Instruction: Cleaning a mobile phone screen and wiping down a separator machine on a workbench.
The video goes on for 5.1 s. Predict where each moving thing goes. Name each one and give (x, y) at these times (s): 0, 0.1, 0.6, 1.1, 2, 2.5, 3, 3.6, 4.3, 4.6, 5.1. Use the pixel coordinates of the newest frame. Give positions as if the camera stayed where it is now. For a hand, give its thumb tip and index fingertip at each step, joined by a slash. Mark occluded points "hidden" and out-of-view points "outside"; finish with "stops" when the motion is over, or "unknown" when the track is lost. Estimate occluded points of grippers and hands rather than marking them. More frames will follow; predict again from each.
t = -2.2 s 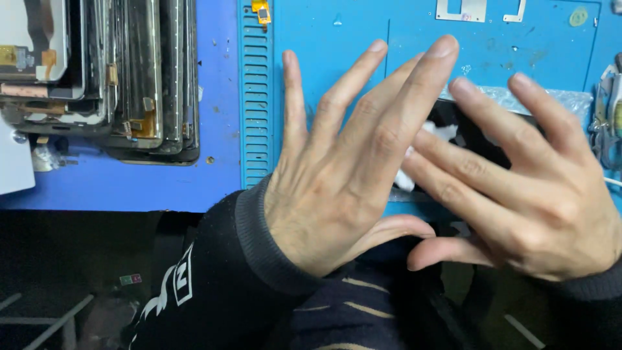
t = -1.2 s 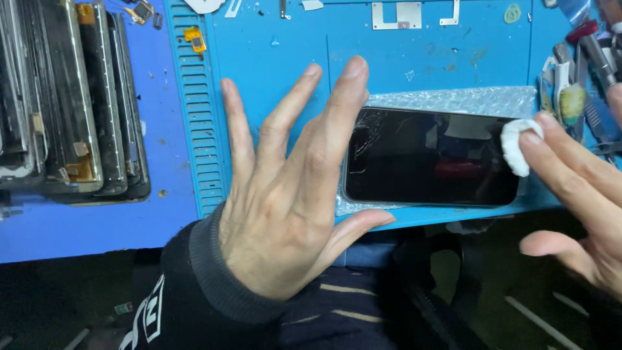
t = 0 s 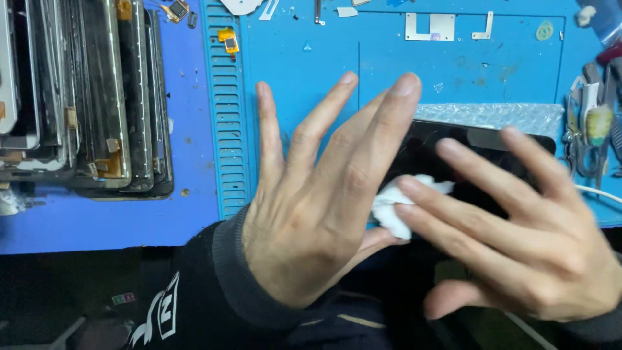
white cleaning wipe: (400, 204) (435, 172) (472, 171) (514, 204) (379, 193) (515, 145) (488, 155) (483, 174) (475, 145) (461, 141) (407, 161)
left hand: (406, 234)/(396, 102) (404, 248)/(396, 103) (402, 249)/(394, 109) (410, 245)/(391, 104) (435, 316)/(384, 109) (442, 292)/(387, 100) (445, 288)/(384, 98) (442, 282)/(386, 97) (444, 275)/(385, 102) stops
right hand: (425, 307)/(408, 197) (444, 275)/(436, 172) (480, 262)/(481, 170) (521, 272)/(527, 193) (400, 280)/(387, 195) (508, 233)/(532, 142) (501, 244)/(515, 150) (499, 243)/(507, 163) (468, 244)/(480, 154) (455, 246)/(464, 147) (424, 272)/(411, 167)

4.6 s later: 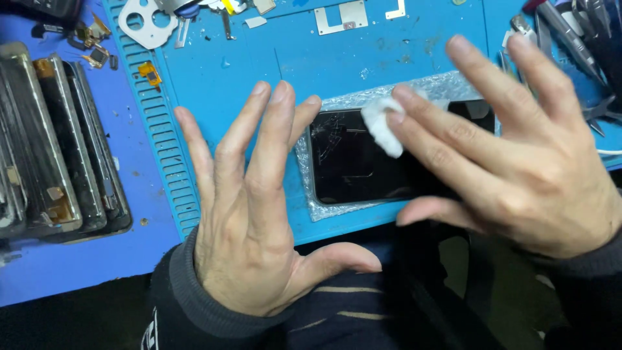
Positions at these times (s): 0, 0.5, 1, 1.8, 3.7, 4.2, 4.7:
white cleaning wipe: (385, 122) (330, 153) (322, 185) (485, 178) hidden hidden (569, 196)
black smartphone with cracked screen: (397, 157) (397, 157) (397, 157) (397, 157) (387, 178) (376, 181) (386, 194)
left hand: (382, 263)/(277, 107) (378, 266)/(273, 105) (380, 274)/(271, 110) (377, 281)/(265, 104) (344, 239)/(333, 84) (342, 245)/(321, 97) (359, 251)/(338, 115)
right hand: (400, 228)/(388, 128) (367, 260)/(333, 159) (365, 265)/(331, 163) (495, 250)/(488, 175) unknown

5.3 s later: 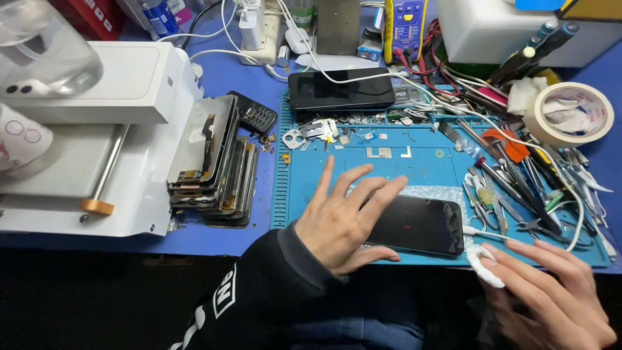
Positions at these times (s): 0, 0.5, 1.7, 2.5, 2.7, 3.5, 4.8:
white cleaning wipe: (482, 264) (439, 303) (460, 221) (441, 227) (463, 230) (489, 228) (484, 247)
black smartphone with cracked screen: (410, 225) (430, 219) stops
left hand: (399, 265)/(399, 179) (422, 306)/(437, 291) (399, 250)/(394, 169) (394, 260)/(397, 170) (394, 263)/(397, 171) (398, 263)/(396, 172) (403, 303)/(398, 180)
right hand: (491, 273)/(489, 254) (438, 299)/(445, 289) (474, 229)/(459, 216) (436, 265)/(445, 225) (448, 280)/(454, 237) (474, 265)/(477, 229) (470, 309)/(482, 259)

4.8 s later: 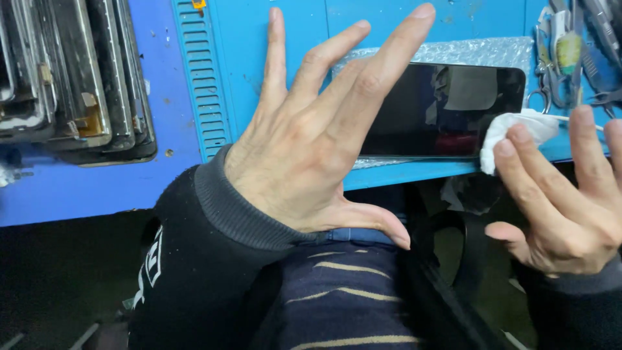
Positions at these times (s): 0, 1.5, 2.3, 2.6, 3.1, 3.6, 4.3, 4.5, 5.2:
white cleaning wipe: (511, 136) (521, 145) (583, 61) (542, 137) (454, 190) (446, 224) (444, 210) (434, 205) (426, 210)
left hand: (402, 255)/(405, 38) (430, 255)/outside (429, 189)/outside (420, 174)/outside (414, 223)/(474, 24) (395, 132)/(431, 110) outside outside outside
right hand: (478, 224)/(499, 150) (499, 234)/(507, 156) (514, 168)/(559, 63) (525, 168)/(533, 144) (461, 209)/(462, 193) (467, 223)/(476, 216) (475, 205)/(480, 192) (469, 197)/(464, 189) (453, 199)/(453, 197)

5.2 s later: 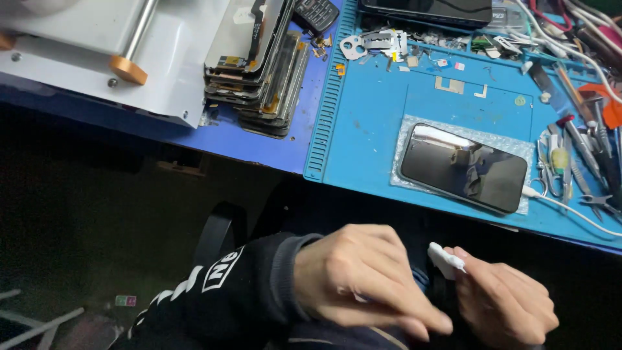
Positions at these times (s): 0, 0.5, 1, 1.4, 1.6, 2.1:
white cleaning wipe: (445, 260) (424, 268) (429, 248) (443, 249) (428, 262) (427, 255)
left hand: outside/(427, 344) (402, 271)/(414, 255) (403, 275)/(426, 276) (414, 258)/(444, 249) (411, 264)/(437, 250) (424, 274)/(438, 247)
right hand: (466, 258)/(465, 249) (436, 261)/(431, 252) (432, 248)/(425, 231) (450, 252)/(458, 239) (431, 268)/(440, 252) (433, 260)/(442, 251)

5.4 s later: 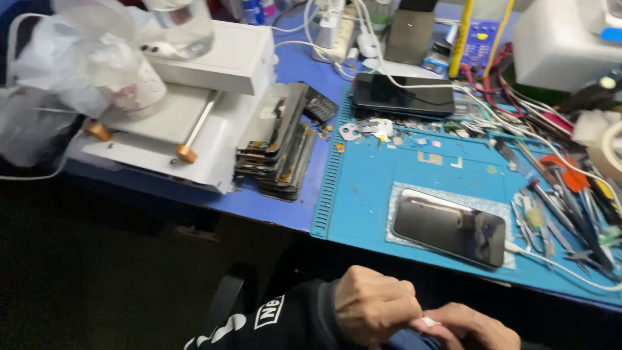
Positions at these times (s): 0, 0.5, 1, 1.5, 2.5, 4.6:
white cleaning wipe: (430, 321) (426, 330) hidden hidden (418, 300) (374, 223)
left hand: (424, 326)/(413, 318) (430, 324)/(422, 300) (430, 324)/(397, 311) (414, 315)/(378, 304) (365, 295)/(360, 291) (236, 298)/(239, 288)
right hand: (428, 322)/(430, 318) (434, 320)/(442, 308) (416, 327)/(421, 313) (405, 324)/(409, 306) (413, 294)/(403, 285) unknown

